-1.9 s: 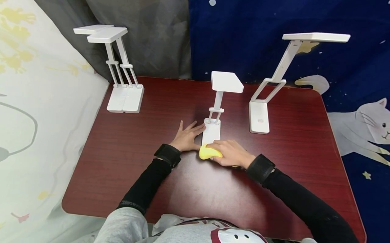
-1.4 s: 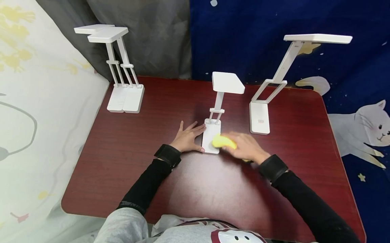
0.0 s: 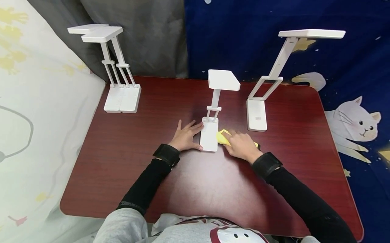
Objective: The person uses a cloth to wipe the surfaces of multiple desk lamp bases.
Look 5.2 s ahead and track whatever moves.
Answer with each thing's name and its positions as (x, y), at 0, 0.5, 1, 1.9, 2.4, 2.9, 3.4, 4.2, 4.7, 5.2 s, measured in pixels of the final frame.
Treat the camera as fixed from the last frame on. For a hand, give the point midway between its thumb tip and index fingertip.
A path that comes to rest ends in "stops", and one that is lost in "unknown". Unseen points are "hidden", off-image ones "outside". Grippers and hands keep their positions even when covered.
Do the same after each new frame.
yellow cleaning cloth: (225, 138) (223, 156) (228, 130) (224, 128) (225, 136) (226, 144) (213, 163) (208, 159) (216, 160) (221, 159)
right hand: (227, 139) (227, 156) (231, 130) (228, 129) (227, 137) (228, 146) (215, 164) (211, 160) (220, 160) (224, 160)

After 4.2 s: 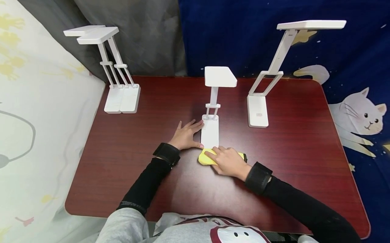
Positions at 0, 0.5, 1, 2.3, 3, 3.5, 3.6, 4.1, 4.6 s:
yellow cleaning cloth: (208, 157) (217, 158) (221, 157) (212, 158) (233, 152) (246, 149) (248, 149) (252, 151) (256, 152)
small white folding desk lamp: (213, 106) (213, 106) (213, 106) (213, 106) (213, 106) (220, 99) (221, 97) (227, 86) (232, 80)
right hand: (212, 159) (221, 159) (224, 158) (216, 158) (236, 153) (251, 150) (252, 150) (257, 151) (261, 153)

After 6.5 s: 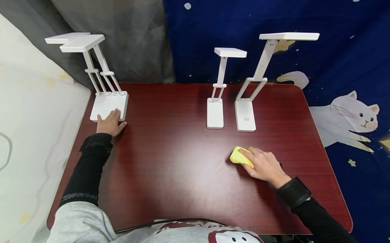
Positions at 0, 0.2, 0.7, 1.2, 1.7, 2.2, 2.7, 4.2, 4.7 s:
yellow cleaning cloth: (241, 157) (240, 156) (238, 158) (238, 159) (238, 160) (238, 160) (238, 160) (199, 139) (199, 140)
small white folding desk lamp: (107, 74) (107, 74) (110, 77) (121, 83) (134, 90) (149, 99) (170, 108) (197, 112) (197, 112)
left hand: (125, 116) (125, 117) (129, 120) (138, 127) (149, 136) (163, 146) (180, 157) (192, 147) (192, 146)
right hand: (245, 157) (245, 157) (243, 159) (243, 160) (243, 161) (243, 161) (243, 161) (203, 138) (202, 140)

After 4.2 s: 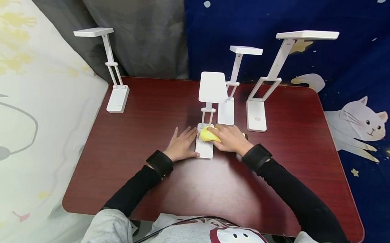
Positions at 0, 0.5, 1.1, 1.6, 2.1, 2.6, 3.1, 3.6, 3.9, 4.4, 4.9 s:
yellow cleaning cloth: (210, 136) (209, 136) (210, 149) (209, 166) (203, 134) (203, 141) (203, 153) (209, 161) (221, 132) (217, 132) (219, 144)
right hand: (214, 135) (212, 137) (213, 150) (211, 164) (205, 134) (205, 141) (206, 154) (212, 159) (224, 132) (220, 132) (221, 144)

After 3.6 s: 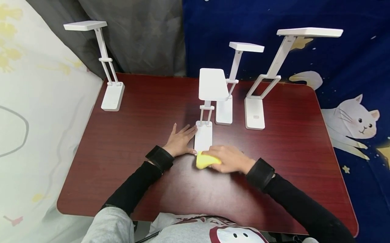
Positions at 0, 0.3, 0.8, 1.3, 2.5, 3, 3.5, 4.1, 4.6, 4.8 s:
yellow cleaning cloth: (208, 161) (219, 130) (216, 130) (217, 142) (218, 129) (218, 133) (219, 142) (216, 164) (194, 163) (196, 163)
right hand: (210, 159) (223, 130) (219, 131) (220, 143) (224, 130) (221, 135) (221, 144) (218, 165) (197, 164) (200, 165)

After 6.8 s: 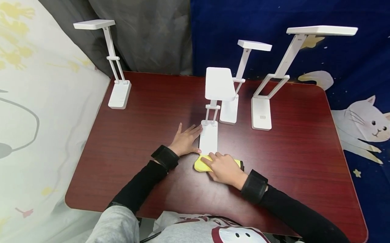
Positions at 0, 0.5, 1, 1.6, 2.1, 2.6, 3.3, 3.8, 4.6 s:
yellow cleaning cloth: (204, 164) (211, 165) (218, 164) (246, 151) (249, 150) (253, 152) (257, 153) (254, 151) (257, 154)
small white folding desk lamp: (213, 107) (213, 107) (213, 107) (212, 105) (209, 92) (207, 79) (208, 75) stops
right hand: (208, 165) (215, 166) (222, 165) (251, 152) (255, 151) (259, 153) (263, 154) (259, 152) (263, 155)

